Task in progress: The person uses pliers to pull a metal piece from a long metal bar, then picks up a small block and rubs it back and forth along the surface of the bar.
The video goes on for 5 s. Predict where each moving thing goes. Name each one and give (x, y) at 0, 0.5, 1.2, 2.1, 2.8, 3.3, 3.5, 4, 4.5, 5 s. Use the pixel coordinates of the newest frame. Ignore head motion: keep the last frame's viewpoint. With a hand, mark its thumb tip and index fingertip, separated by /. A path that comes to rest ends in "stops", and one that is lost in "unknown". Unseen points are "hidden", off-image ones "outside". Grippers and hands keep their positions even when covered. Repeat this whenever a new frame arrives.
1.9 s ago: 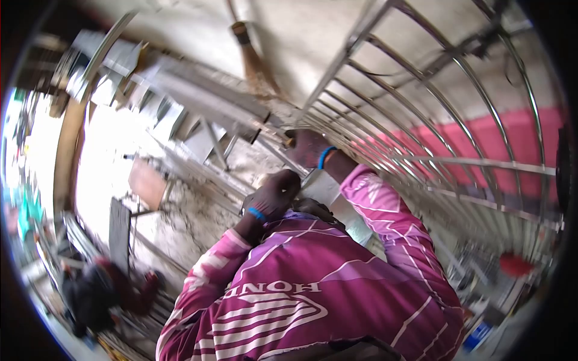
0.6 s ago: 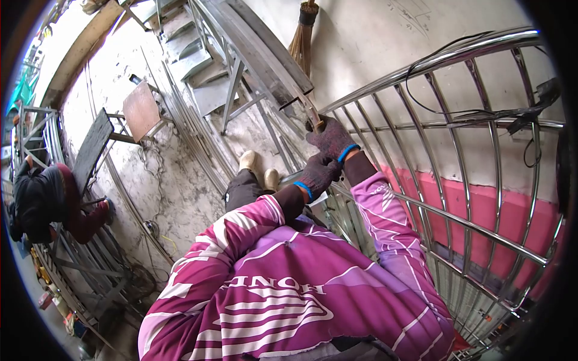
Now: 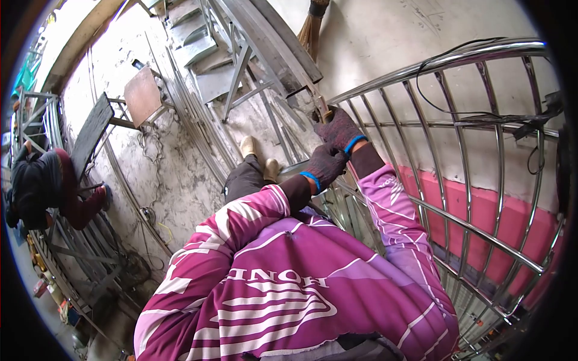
locking pliers: (322, 110) (325, 109) (328, 108) (369, 123) (394, 116) (416, 118) (414, 114) (406, 112) stops
left hand: (348, 152)/(346, 158) (350, 153)/(351, 156) (349, 152)/(350, 158) (362, 181)/(363, 186) (362, 170)/(359, 167) (362, 163)/(357, 169) (357, 154)/(357, 161) (353, 157)/(354, 168) (348, 157)/(348, 164) (349, 150)/(356, 144)
right hand: (315, 126)/(319, 118) (318, 127)/(324, 116) (318, 126)/(322, 112) (348, 146)/(349, 133) (370, 128)/(368, 106) (386, 123)/(391, 92) (385, 117)/(390, 91) (377, 111)/(380, 100) (371, 113)/(376, 92) (373, 117)/(379, 94)

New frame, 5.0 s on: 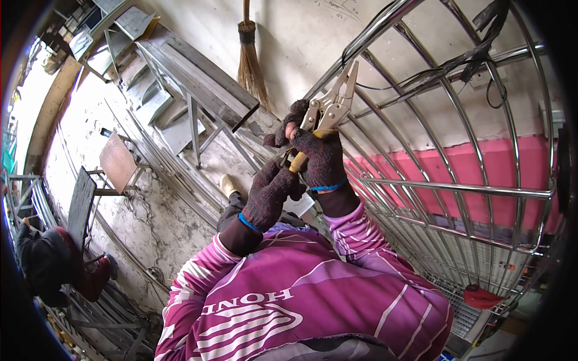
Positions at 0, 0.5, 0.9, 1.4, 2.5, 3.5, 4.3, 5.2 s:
locking pliers: (326, 112) (322, 113) (281, 135) (270, 136) (269, 135) (266, 135) (250, 117) (247, 108)
left hand: (289, 167)/(298, 159) (293, 176)/(296, 178) (269, 166)/(274, 167) (276, 177)/(279, 180) (281, 176)/(285, 178) (291, 180)/(293, 180) (174, 102)/(172, 93) unknown
right hand: (292, 132)/(295, 108) (290, 135)/(290, 108) (276, 159)/(271, 138) (275, 157)/(274, 148) (274, 152)/(278, 147) (272, 156)/(279, 146) (269, 128)/(268, 112) unknown

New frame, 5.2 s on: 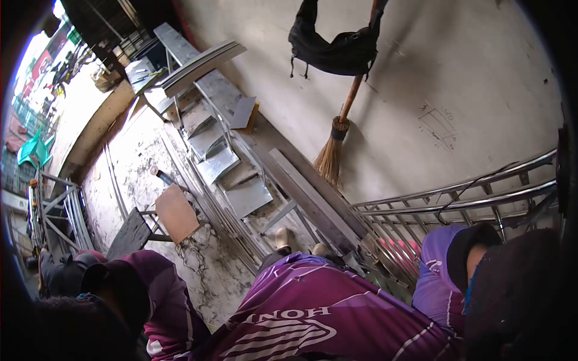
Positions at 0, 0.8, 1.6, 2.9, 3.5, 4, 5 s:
small gray sanding pad: (245, 114) (245, 114) (245, 114) (245, 114) (243, 119) (313, 188) (328, 221)

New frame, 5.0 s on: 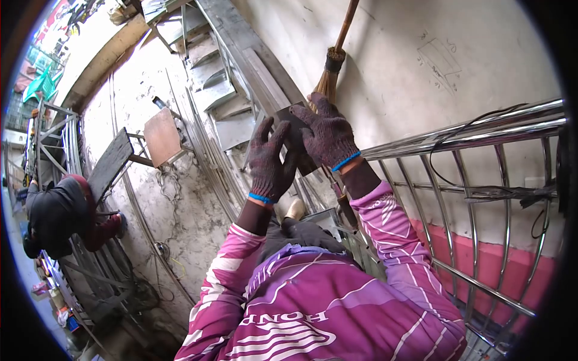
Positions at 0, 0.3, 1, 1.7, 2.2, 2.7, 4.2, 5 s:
small gray sanding pad: (290, 122) (285, 117) (250, 52) (260, 61) (294, 106) (259, 59) (253, 49) (264, 66)
left hand: (293, 149)/(286, 125) (288, 134)/(284, 113) (257, 64)/(247, 46) (260, 76)/(253, 57) (295, 135)/(288, 109) (255, 77)/(251, 59) (251, 64)/(244, 45) (263, 86)/(257, 65)
right hand: (306, 126)/(298, 111) (301, 126)/(291, 107) (261, 61)/(253, 51) (264, 71)/(259, 62) (304, 126)/(295, 110) (262, 66)/(259, 60) (254, 53)/(255, 50) (267, 76)/(265, 69)

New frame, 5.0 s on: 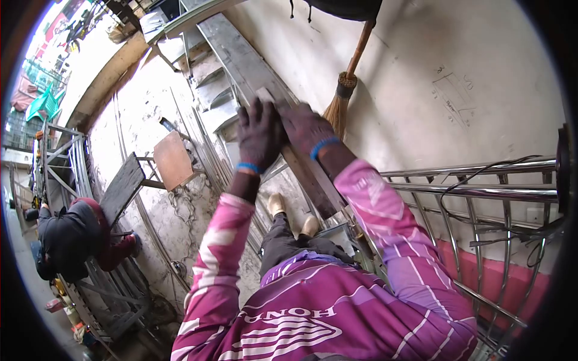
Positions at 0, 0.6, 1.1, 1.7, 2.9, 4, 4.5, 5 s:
small gray sanding pad: (281, 110) (264, 86) (309, 143) (308, 146) (270, 95) (305, 143) (296, 131) (263, 90)
left hand: (279, 128)/(272, 105) (263, 98)/(251, 82) (309, 165)/(299, 139) (309, 172)/(296, 144) (270, 113)/(259, 90) (303, 162)/(294, 137) (296, 150)/(287, 126) (262, 102)/(250, 84)
right hand: (284, 121)/(281, 111) (267, 93)/(264, 84) (314, 158)/(307, 142) (312, 163)/(304, 147) (275, 103)/(270, 94) (314, 157)/(303, 138) (301, 144)/(294, 127) (269, 100)/(263, 88)

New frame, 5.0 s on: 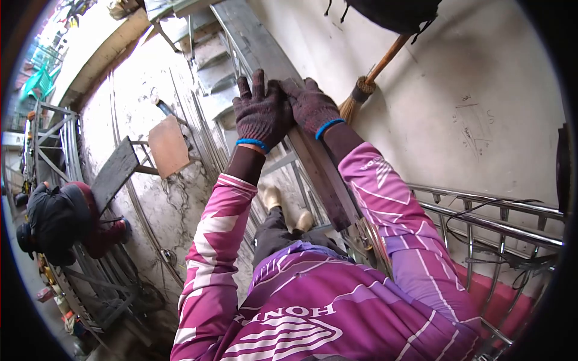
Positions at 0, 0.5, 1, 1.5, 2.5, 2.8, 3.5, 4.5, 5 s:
small gray sanding pad: (284, 89) (323, 150) (310, 120) (290, 87) (313, 122) (324, 142) (329, 154) (289, 89) (325, 145)
left hand: (284, 103)/(272, 81) (321, 172)/(311, 139) (306, 138)/(299, 112) (289, 101)/(282, 79) (308, 147)/(306, 115) (319, 166)/(317, 136) (321, 181)/(322, 150) (297, 111)/(282, 87) (329, 170)/(319, 139)
right hand: (289, 100)/(284, 87) (331, 167)/(323, 146) (313, 134)/(307, 111) (298, 97)/(292, 78) (314, 138)/(311, 117) (327, 159)/(324, 136) (330, 171)/(328, 149) (294, 107)/(289, 88) (328, 166)/(326, 137)

